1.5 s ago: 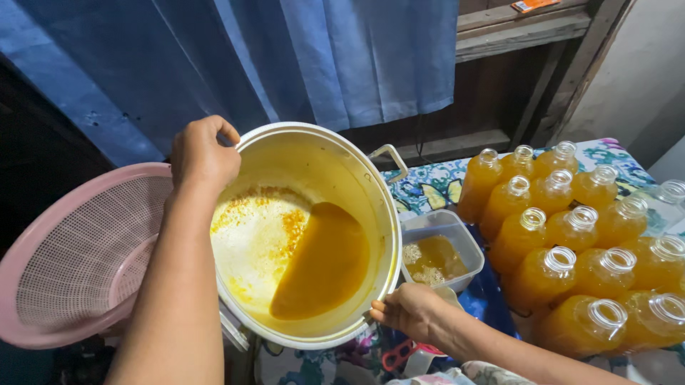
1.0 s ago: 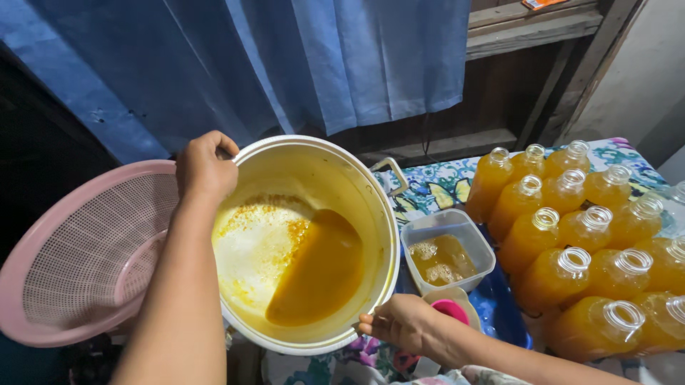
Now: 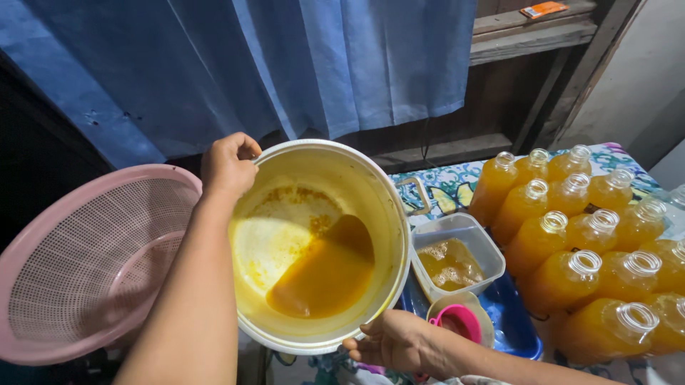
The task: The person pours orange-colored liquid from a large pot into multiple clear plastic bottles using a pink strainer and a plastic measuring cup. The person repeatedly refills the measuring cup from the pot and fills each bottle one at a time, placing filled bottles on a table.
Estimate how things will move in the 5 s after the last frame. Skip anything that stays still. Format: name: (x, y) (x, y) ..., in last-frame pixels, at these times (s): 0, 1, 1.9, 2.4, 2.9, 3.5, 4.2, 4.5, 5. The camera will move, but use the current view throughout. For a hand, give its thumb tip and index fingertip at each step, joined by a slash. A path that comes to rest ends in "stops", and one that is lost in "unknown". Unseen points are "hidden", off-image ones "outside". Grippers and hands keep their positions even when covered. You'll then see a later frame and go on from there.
large metal pot: (310, 246) (306, 242) (302, 246) (302, 241) stops
left hand: (251, 167)/(257, 155) (258, 168)/(253, 151) (252, 175)/(241, 154) (249, 174)/(235, 151) (293, 173)/(285, 158) (445, 232)/(430, 193) (635, 220)/(615, 173) (675, 221)/(650, 178) outside
right hand: (365, 327)/(353, 326) (362, 316)/(353, 331) (359, 314)/(350, 329) (362, 313)/(356, 323) (396, 269)/(392, 271) (459, 241)/(494, 199) (637, 217)/(680, 183) outside outside

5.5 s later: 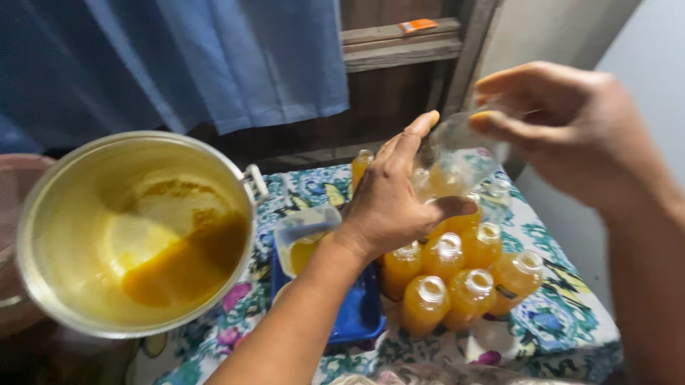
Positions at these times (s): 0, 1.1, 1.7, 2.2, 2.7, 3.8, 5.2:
empty clear plastic bottle: (458, 155) (228, 260) (235, 279) (240, 299) (245, 324) (210, 320) (117, 275)
pink plastic funnel: hidden (316, 328) (317, 278) (279, 221) (263, 234) (262, 223) (219, 233)
small red-handled strainer: hidden (287, 339) (335, 322) (285, 224) (270, 227) (276, 207) (188, 265)
left hand: (476, 209)/(433, 114) (260, 278)/(231, 225) (263, 293)/(240, 243) (272, 298)/(256, 246) (272, 309)/(272, 256) (238, 272)/(240, 262) (108, 227)/(98, 225)
right hand: (479, 122)/(482, 97) (289, 300)/(297, 304) (296, 274)/(306, 259) (265, 232)/(243, 199) (248, 248)/(212, 226) (303, 157)/(294, 136) (235, 223)/(237, 222)

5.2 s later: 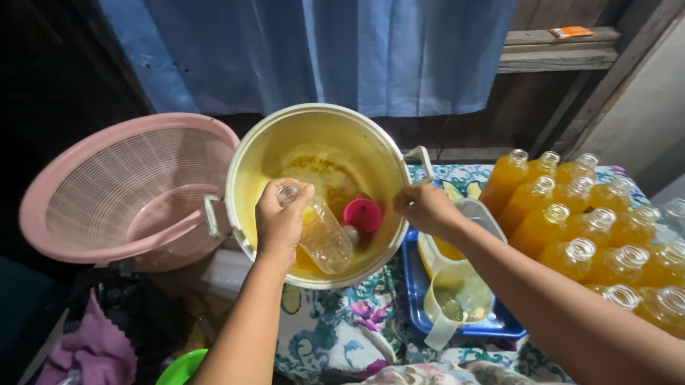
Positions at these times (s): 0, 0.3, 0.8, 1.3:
empty clear plastic bottle: (319, 232) (308, 235) (296, 233) (290, 236)
left hand: (310, 187)/(299, 184) (300, 190)/(288, 189) (287, 191)/(277, 192) (279, 194)/(269, 192)
right hand: (398, 203)/(395, 203) (369, 228)/(370, 224) (354, 254)/(358, 253) (357, 243)/(356, 242)

